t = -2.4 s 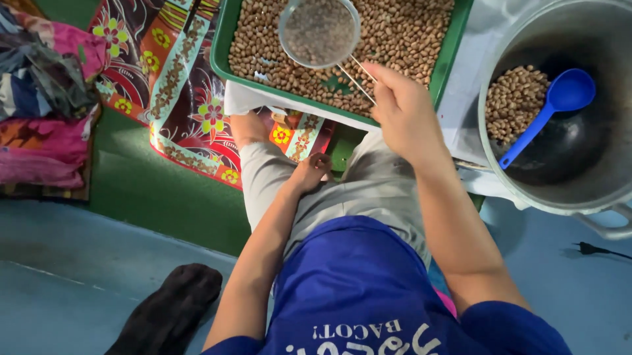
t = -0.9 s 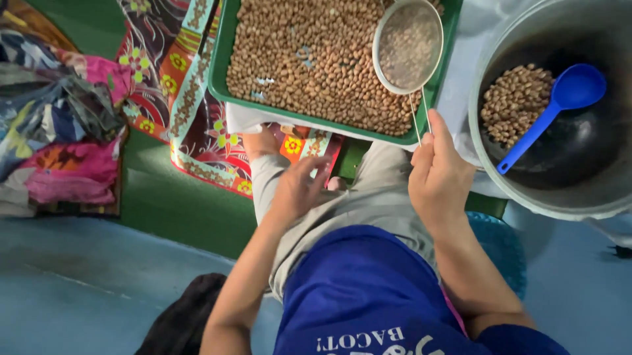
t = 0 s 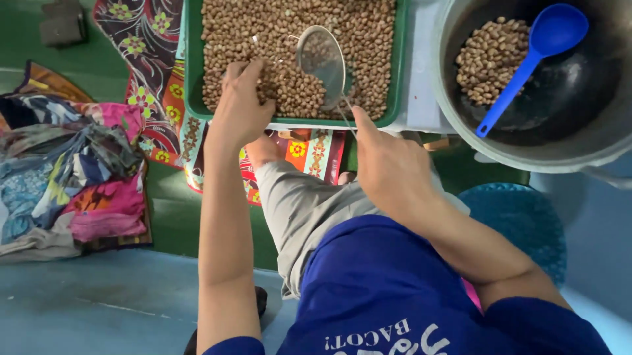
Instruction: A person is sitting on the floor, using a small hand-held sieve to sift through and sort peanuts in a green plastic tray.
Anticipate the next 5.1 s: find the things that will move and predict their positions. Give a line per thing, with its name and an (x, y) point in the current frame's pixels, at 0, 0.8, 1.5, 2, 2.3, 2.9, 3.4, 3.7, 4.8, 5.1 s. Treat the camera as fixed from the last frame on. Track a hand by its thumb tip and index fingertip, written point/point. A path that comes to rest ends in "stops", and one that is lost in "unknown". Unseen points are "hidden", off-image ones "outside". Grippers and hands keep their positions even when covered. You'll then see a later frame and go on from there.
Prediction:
small metal mesh sieve: (322, 68) (300, 78) (306, 74) (295, 79) (299, 68) (292, 80) (291, 75) (287, 76) (292, 74) (287, 74)
left hand: (267, 104)/(262, 63) (252, 155)/(243, 142) (299, 304)/(301, 268) (324, 324)/(324, 280) (328, 321)/(329, 275) (324, 326)/(324, 278) (326, 324)/(326, 278) (327, 321)/(326, 279) (326, 324)/(326, 277) (332, 333)/(332, 285)
right hand: (363, 148)/(361, 108) (360, 133)/(342, 116) (373, 129)/(362, 116) (366, 130)/(355, 112) (365, 129)/(356, 110) (361, 133)/(349, 117) (362, 132)/(351, 115) (355, 136)/(343, 119) (361, 134)/(351, 113) (347, 131)/(336, 108)

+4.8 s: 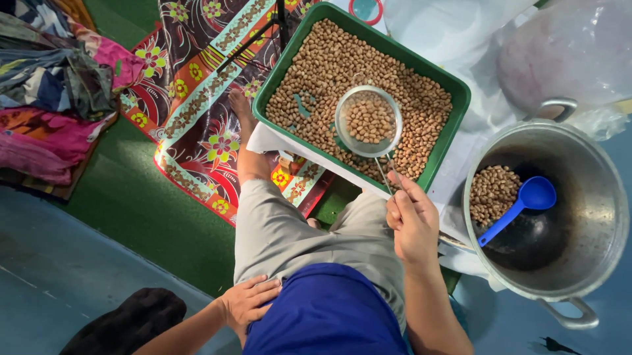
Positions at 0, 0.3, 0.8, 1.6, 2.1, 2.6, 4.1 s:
small metal mesh sieve: (368, 122) (373, 122) (372, 123) (363, 125) (374, 122) (375, 123) (391, 115)
left hand: (257, 353)/(281, 304) outside/(282, 314) outside/(283, 321) (261, 353)/(283, 304) (260, 353)/(282, 305) (261, 354)/(283, 305) (250, 353)/(281, 305)
right hand: (401, 195)/(395, 175) (400, 189)/(394, 166) (399, 191)/(394, 169) (398, 196)/(393, 176) (402, 195)/(398, 176) (403, 195)/(397, 176) (424, 191)/(417, 173)

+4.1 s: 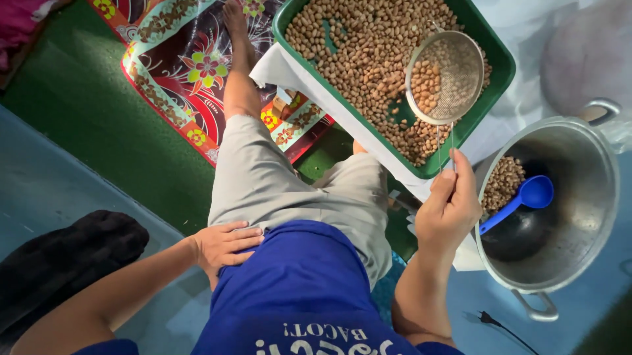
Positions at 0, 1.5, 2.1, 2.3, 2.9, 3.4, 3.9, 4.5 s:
small metal mesh sieve: (445, 79) (397, 19) (402, 60) (403, 67) (397, 69) (396, 70) (400, 70) (465, 67)
right hand: (455, 170)/(451, 149) (422, 105)/(421, 76) (435, 146)/(436, 118) (433, 147)/(429, 122) (425, 147)/(418, 127) (425, 146)/(418, 128) (432, 147)/(431, 123) (459, 152)/(465, 132)

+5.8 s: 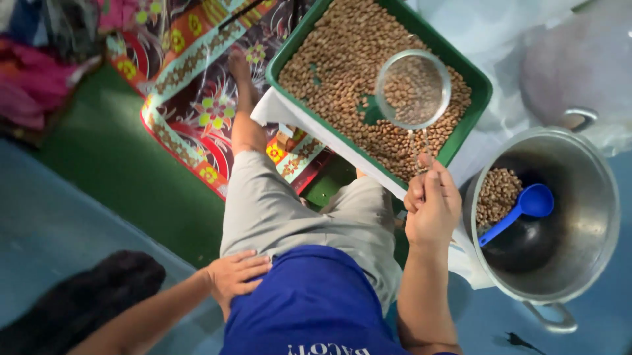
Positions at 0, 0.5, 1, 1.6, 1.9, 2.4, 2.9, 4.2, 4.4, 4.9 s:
small metal mesh sieve: (413, 91) (399, 109) (399, 107) (398, 109) (397, 111) (400, 110) (396, 112) (385, 112) stops
right hand: (433, 170)/(423, 156) (426, 186)/(415, 173) (422, 186)/(412, 172) (421, 187)/(414, 173) (421, 187)/(412, 173) (420, 186)/(409, 173) (419, 187)/(410, 174) (414, 185)/(403, 173) (416, 185)/(406, 171) (418, 186)/(409, 173)

